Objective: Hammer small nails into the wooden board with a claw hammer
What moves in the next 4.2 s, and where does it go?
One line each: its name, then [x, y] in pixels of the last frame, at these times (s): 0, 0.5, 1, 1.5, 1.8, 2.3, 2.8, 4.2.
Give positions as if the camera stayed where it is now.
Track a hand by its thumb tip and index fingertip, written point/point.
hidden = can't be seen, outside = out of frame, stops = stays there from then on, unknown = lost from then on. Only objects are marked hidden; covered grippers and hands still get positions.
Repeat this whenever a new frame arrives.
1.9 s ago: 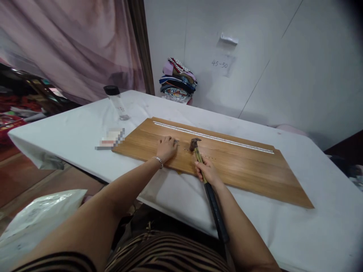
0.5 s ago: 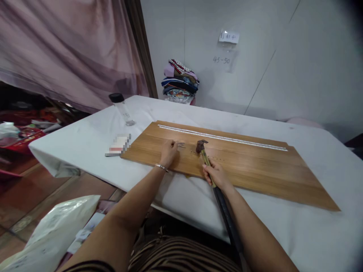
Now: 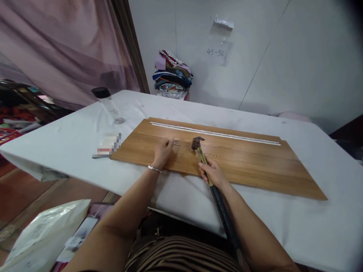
left hand: [173, 140]/[173, 148] [178, 145]/[176, 150] [178, 146]/[177, 151] [178, 146]/[177, 151] [178, 145]/[177, 150] [179, 146]/[177, 150] stops

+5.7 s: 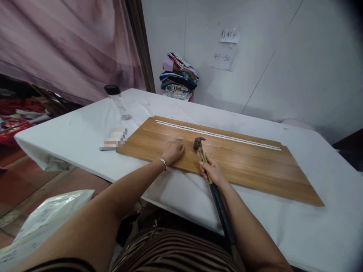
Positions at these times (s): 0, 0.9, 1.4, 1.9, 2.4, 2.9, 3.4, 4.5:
claw hammer with yellow and black handle: [212, 183] [211, 183] [208, 178] [208, 180] [208, 180] [208, 180] [207, 179] [203, 179]
right hand: [200, 162]/[201, 162] [199, 162]/[201, 162] [195, 158]/[199, 159] [196, 160]/[199, 162] [197, 160]/[200, 163] [197, 160]/[200, 163] [197, 159]/[200, 162] [193, 159]/[195, 161]

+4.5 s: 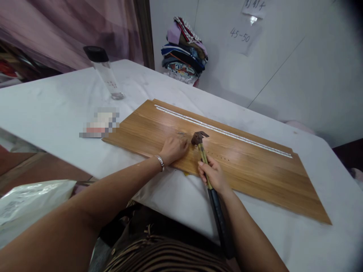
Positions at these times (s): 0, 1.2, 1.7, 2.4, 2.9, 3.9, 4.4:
right hand: [199, 162]/[200, 163] [199, 162]/[202, 165] [199, 162]/[202, 165] [200, 162]/[201, 165] [204, 157]/[201, 147] [206, 160]/[202, 147] [204, 161]/[201, 148]

